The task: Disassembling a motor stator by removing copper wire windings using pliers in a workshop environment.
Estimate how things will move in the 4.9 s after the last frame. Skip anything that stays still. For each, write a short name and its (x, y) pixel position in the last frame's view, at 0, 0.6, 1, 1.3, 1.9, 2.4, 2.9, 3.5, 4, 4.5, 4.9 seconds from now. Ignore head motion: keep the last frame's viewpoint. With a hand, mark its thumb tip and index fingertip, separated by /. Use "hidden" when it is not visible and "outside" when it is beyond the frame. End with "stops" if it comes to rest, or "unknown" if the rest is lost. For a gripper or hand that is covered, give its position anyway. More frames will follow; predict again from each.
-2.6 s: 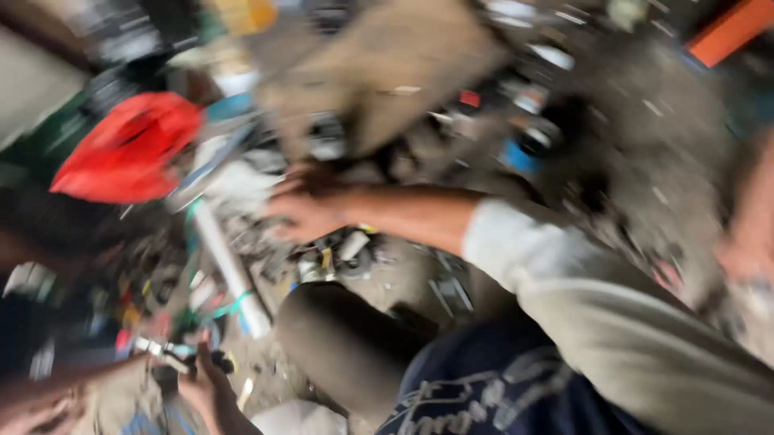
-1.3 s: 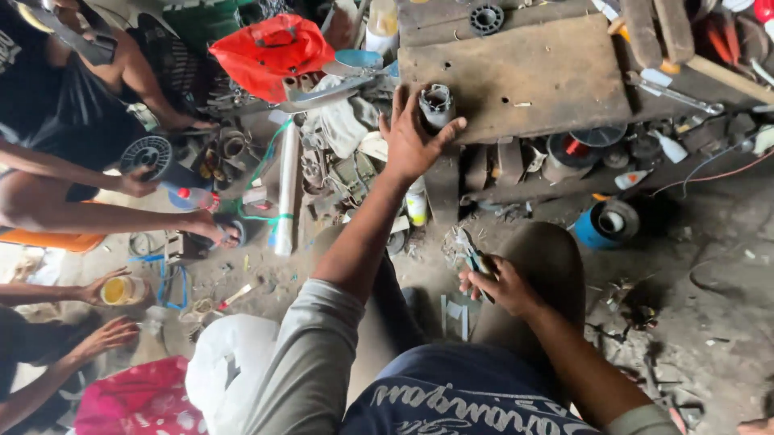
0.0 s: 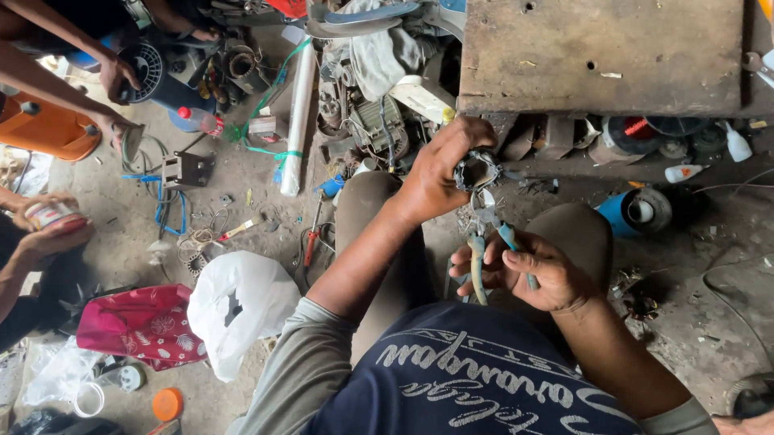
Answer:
blue-handled cutting pliers: (490, 236) (499, 235) (490, 239) (491, 224) (486, 226) (487, 223) (498, 223) (493, 224) (496, 214) (513, 225) (512, 211)
small cylindrical motor stator: (476, 170) (465, 173) (458, 167) (463, 172) (458, 177) (457, 180) (468, 177) (469, 178) (458, 178) (443, 185) (454, 191)
left hand: (498, 164)/(492, 145) (484, 178)/(480, 147) (481, 188)/(475, 148) (461, 190)/(473, 144) (460, 200)/(466, 144) (447, 189)/(468, 157) (475, 204)/(480, 155) (477, 205)/(482, 156) (482, 209)/(477, 160) (460, 208)/(460, 172) (472, 218)/(468, 186)
right hand: (510, 255)/(496, 262) (524, 260)/(507, 271) (510, 260)/(492, 265) (486, 249)/(479, 239) (488, 253)/(481, 245) (492, 249)/(490, 240) (489, 241)/(498, 247) (487, 243)/(488, 250) (504, 242)/(509, 261) (529, 251)/(517, 265) (501, 216)/(513, 201)

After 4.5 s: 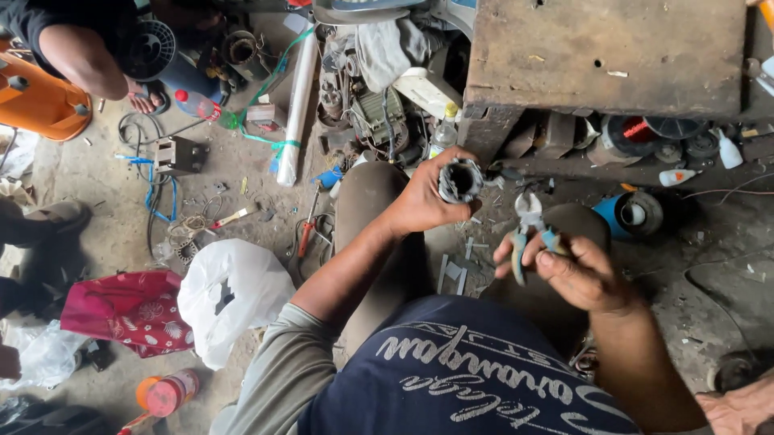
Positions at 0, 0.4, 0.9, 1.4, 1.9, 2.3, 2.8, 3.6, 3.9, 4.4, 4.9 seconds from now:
blue-handled cutting pliers: (530, 226) (528, 212) (522, 223) (537, 218) (504, 242) (506, 236) (634, 124) (499, 219) (485, 225) (482, 242) (480, 221)
small cylindrical motor stator: (460, 181) (470, 188) (477, 208) (472, 198) (463, 207) (468, 202) (446, 197) (447, 164) (458, 170) stops
left hand: (475, 205)/(478, 169) (486, 217)/(485, 184) (492, 245)/(500, 198) (483, 226)/(489, 173) (473, 231)/(488, 193) (474, 223)/(485, 183) (452, 188)/(466, 184) (417, 140)/(473, 162) (436, 141)/(486, 161) (427, 139)/(481, 162) (424, 141)/(483, 165)
right hand: (544, 253)/(530, 267) (516, 216)/(530, 202) (537, 243)/(538, 273) (551, 241)/(548, 265) (530, 264)/(514, 284) (520, 250)/(529, 276) (641, 127)/(619, 136) (511, 235)/(496, 249) (505, 234)/(489, 254) (479, 260)/(488, 273) (483, 239)/(471, 242)

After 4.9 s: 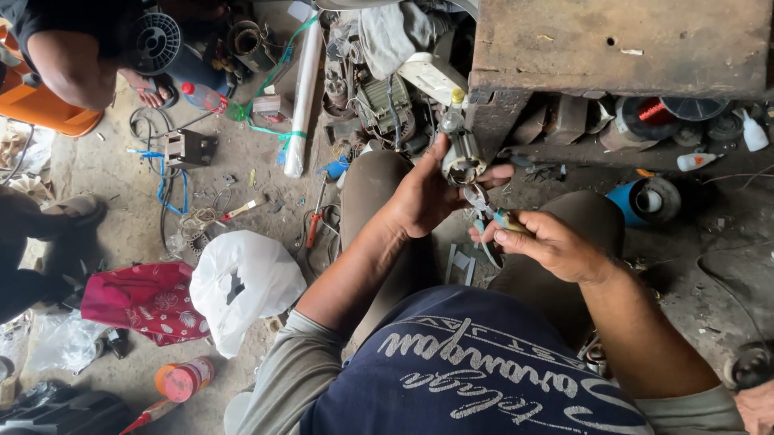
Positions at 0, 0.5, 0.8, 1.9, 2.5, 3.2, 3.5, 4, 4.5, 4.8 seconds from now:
blue-handled cutting pliers: (487, 215) (486, 219) (487, 219) (532, 238) (530, 244) stops
small cylindrical motor stator: (463, 160) (478, 169) (478, 169) (453, 182) (489, 196) (472, 191) (464, 186) (464, 185) (461, 181) (450, 173)
left hand: (430, 132)/(492, 157) (481, 150)/(494, 155) (471, 146)/(492, 162) (458, 209)/(462, 184) (488, 224)/(494, 205) (472, 219)/(481, 196) (466, 212)/(471, 191) (464, 215)/(472, 194) (463, 210)/(471, 192) (459, 190)/(454, 172)
right hand: (491, 233)/(478, 236) (491, 233)/(496, 251) (486, 234)/(497, 252) (527, 252)/(514, 262) (522, 254)/(513, 250) (517, 256)/(510, 249) (516, 255)/(510, 249) (517, 259)/(510, 252) stops

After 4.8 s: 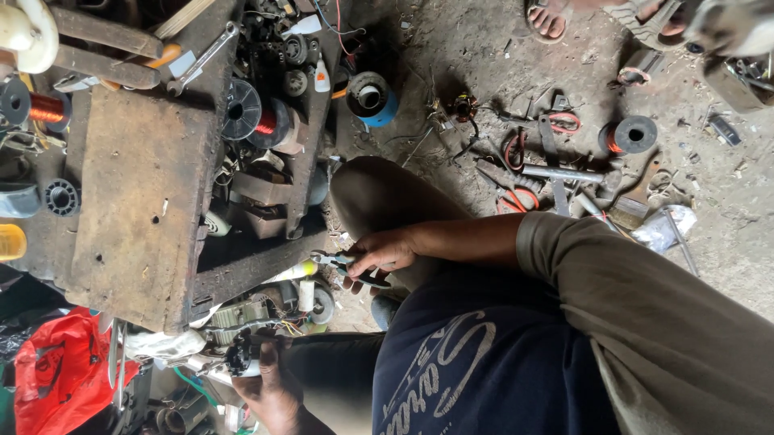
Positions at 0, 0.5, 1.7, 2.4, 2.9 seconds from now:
blue-handled cutting pliers: (343, 263) (332, 268) (277, 232) (316, 239) (320, 104)
small cylindrical motor stator: (249, 355) (289, 308) (258, 288) (306, 270) (304, 122)
left hand: (263, 350)/(255, 344) (324, 302)/(277, 288) (252, 300)/(270, 284) (298, 273)/(293, 265) outside
right hand: (351, 274)/(350, 274) (335, 275)/(340, 271) (297, 267)/(314, 254) (328, 276)/(333, 250) (310, 130)/(322, 124)

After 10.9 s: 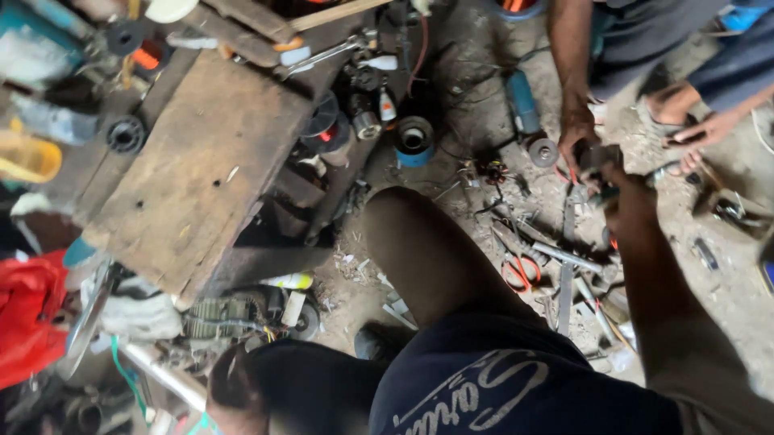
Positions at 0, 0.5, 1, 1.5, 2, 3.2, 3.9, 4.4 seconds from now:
blue-handled cutting pliers: (608, 193) (355, 241) (358, 279) (281, 276) (275, 267) (270, 275) (269, 288) (194, 198)
large round motor stator: (599, 162) (290, 276) (179, 284) (210, 269) (218, 271) (219, 281) (204, 280) (207, 266)
right hand: (612, 165)/(607, 173) (337, 281)/(342, 259) (374, 295)/(376, 285) (301, 284)/(297, 291) (293, 271)/(296, 276) (277, 274)/(299, 279) (276, 304)/(292, 303) (229, 222)/(192, 209)

